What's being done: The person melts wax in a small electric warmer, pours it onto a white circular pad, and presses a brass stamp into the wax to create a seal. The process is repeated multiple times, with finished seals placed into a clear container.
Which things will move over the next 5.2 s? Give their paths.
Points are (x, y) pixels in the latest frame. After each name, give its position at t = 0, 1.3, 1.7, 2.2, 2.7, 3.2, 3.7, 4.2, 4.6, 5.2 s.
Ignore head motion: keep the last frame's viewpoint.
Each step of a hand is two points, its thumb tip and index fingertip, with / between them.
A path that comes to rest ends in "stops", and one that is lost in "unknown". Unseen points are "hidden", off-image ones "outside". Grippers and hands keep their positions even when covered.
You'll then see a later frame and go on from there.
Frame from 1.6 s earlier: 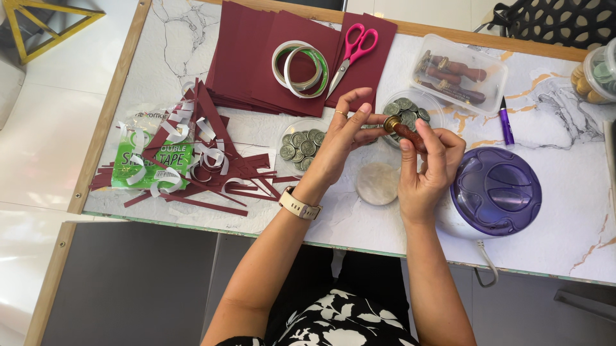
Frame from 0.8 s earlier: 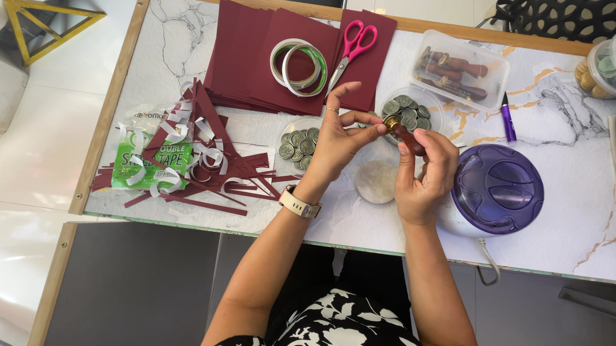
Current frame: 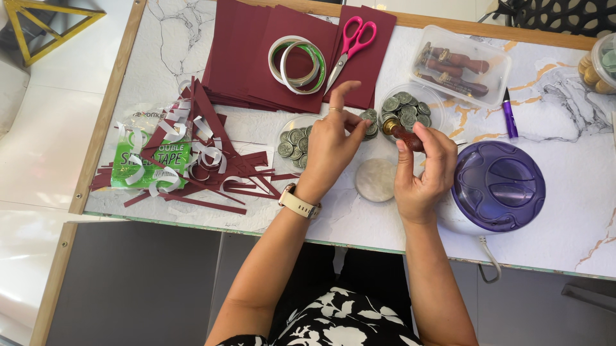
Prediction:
left hand: (367, 126)/(354, 84) (374, 133)/(370, 79) (369, 138)/(368, 77) (368, 139)/(367, 75) (384, 145)/(369, 79) (391, 145)/(373, 85) stops
right hand: (401, 137)/(419, 124) (402, 139)/(413, 133) (406, 140)/(414, 135) (407, 141)/(414, 136) (402, 138)/(427, 124) stops

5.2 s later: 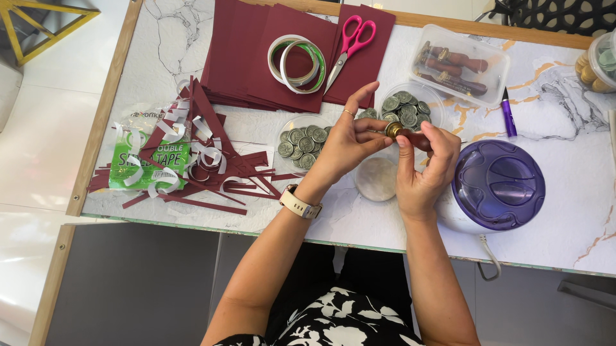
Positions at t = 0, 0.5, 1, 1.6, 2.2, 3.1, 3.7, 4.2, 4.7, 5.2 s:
left hand: (389, 143)/(375, 85) (385, 135)/(367, 76) (388, 134)/(375, 78) (389, 129)/(370, 80) (390, 131)/(367, 80) (388, 134)/(360, 73) (384, 135)/(361, 76) (386, 137)/(364, 78) (384, 140)/(366, 79) (381, 132)/(365, 77)
right hand: (402, 137)/(427, 123) (407, 134)/(428, 125) (410, 132)/(430, 123) (414, 130)/(434, 122) (413, 131)/(434, 123) (408, 133)/(430, 120) (415, 131)/(442, 113) (410, 132)/(436, 116) (396, 135)/(408, 126) (398, 135)/(411, 125)

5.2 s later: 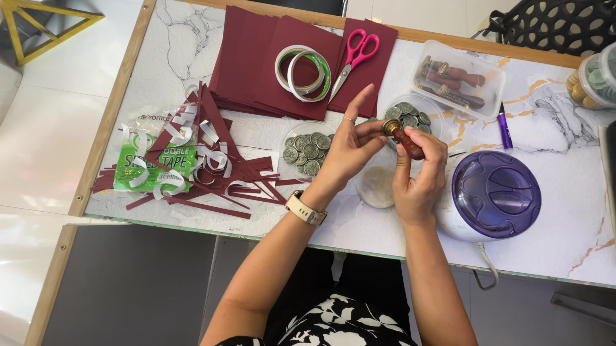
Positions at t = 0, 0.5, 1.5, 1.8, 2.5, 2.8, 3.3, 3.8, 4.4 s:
left hand: (384, 140)/(370, 87) (393, 142)/(376, 87) (386, 137)/(377, 88) (382, 139)/(374, 87) (385, 139)/(379, 90) (381, 133)/(377, 90) (380, 132)/(375, 90) (382, 128)/(375, 91) (375, 124)/(368, 95)

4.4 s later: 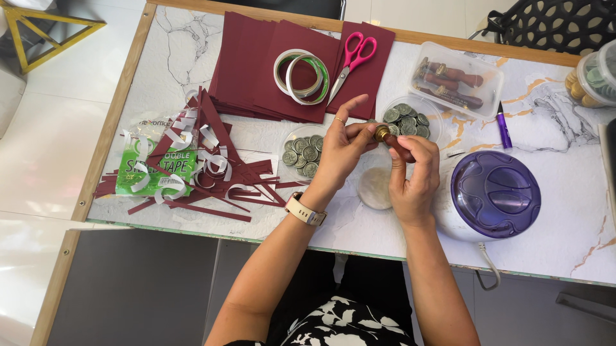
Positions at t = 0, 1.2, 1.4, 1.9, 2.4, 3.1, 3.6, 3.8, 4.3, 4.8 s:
brass wax stamp with wooden handle: (393, 142) (419, 149) (416, 149) (388, 149) (395, 149) (390, 155) stops
round gray-green wax seal: (378, 132) (371, 124) (366, 121) (358, 116) (356, 115) (392, 135) (396, 141) (396, 142) (327, 130) (298, 161)
left hand: (373, 126)/(365, 98) (367, 126)/(353, 93) (362, 124)/(344, 91) (360, 117)/(343, 92) (356, 118)/(332, 89) (386, 135)/(373, 101) (388, 145)/(391, 105) (388, 145)/(392, 107) (321, 128)/(303, 88) (286, 163)/(280, 127)
right hand: (394, 149)/(402, 141) (419, 157)/(431, 159) (415, 155)/(427, 156) (384, 147)/(395, 135) (382, 145)/(389, 129) (388, 142)/(400, 128) (400, 141)/(405, 135) (401, 142)/(408, 139) (403, 156)/(410, 135) (404, 161)/(407, 147)

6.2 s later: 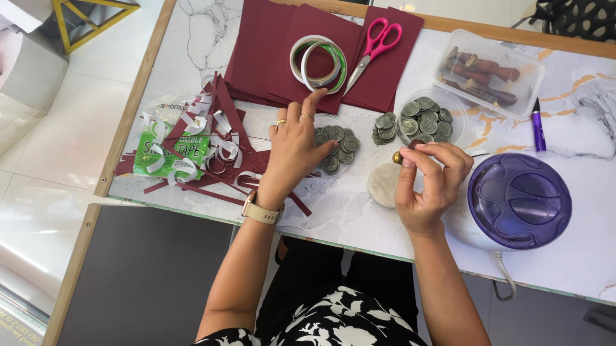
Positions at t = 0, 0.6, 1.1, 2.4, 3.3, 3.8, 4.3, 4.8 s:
translucent purple warmer lid: (520, 201) (520, 201) (540, 197) (569, 177) stops
metal spoon: hidden hidden hidden (533, 216) (526, 221) (530, 225) (540, 211) (573, 207)
left hand: (335, 148)/(322, 89) (316, 151)/(329, 116) (329, 168)/(342, 149) (502, 273)/(505, 207) (517, 250)/(503, 178) (518, 249)/(497, 172) (516, 249)/(494, 171) (505, 261)/(488, 180)
right hand: (408, 153)/(402, 150) (492, 194)/(524, 148) (503, 228)/(526, 165) (558, 219)/(566, 223) (551, 223)/(535, 221) (557, 229)/(541, 225) (558, 201)/(554, 211) outside/(590, 209)

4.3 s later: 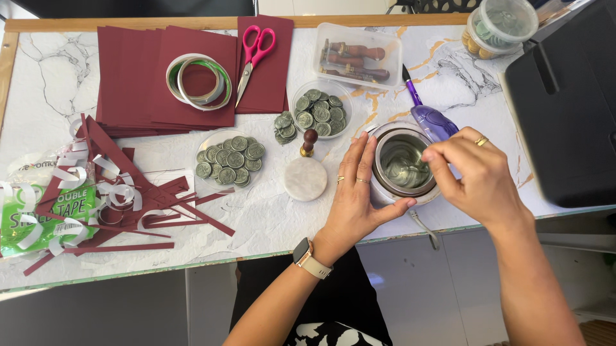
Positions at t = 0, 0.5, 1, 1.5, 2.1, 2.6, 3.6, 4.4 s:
white circular pad: (305, 179) (305, 179) (305, 179) (313, 193) (340, 202) (360, 159) (374, 151) (394, 168)
metal spoon: (420, 164) (435, 152) (428, 162) (432, 156) (429, 161) (459, 142) (470, 143) (451, 153)
left hand: (413, 203)/(373, 140) (406, 217)/(367, 149) (324, 200)/(306, 163) (331, 209)/(301, 176) (360, 229)/(329, 192) (382, 184)/(361, 148) (389, 174)/(382, 135) (410, 192)/(397, 149)
right hand: (428, 151)/(429, 161) (465, 145)/(448, 151) (443, 162)/(436, 167) (459, 134)/(444, 146) (450, 137)/(438, 150) (515, 108)/(487, 129) (531, 109)/(501, 129) (508, 119)/(480, 145)

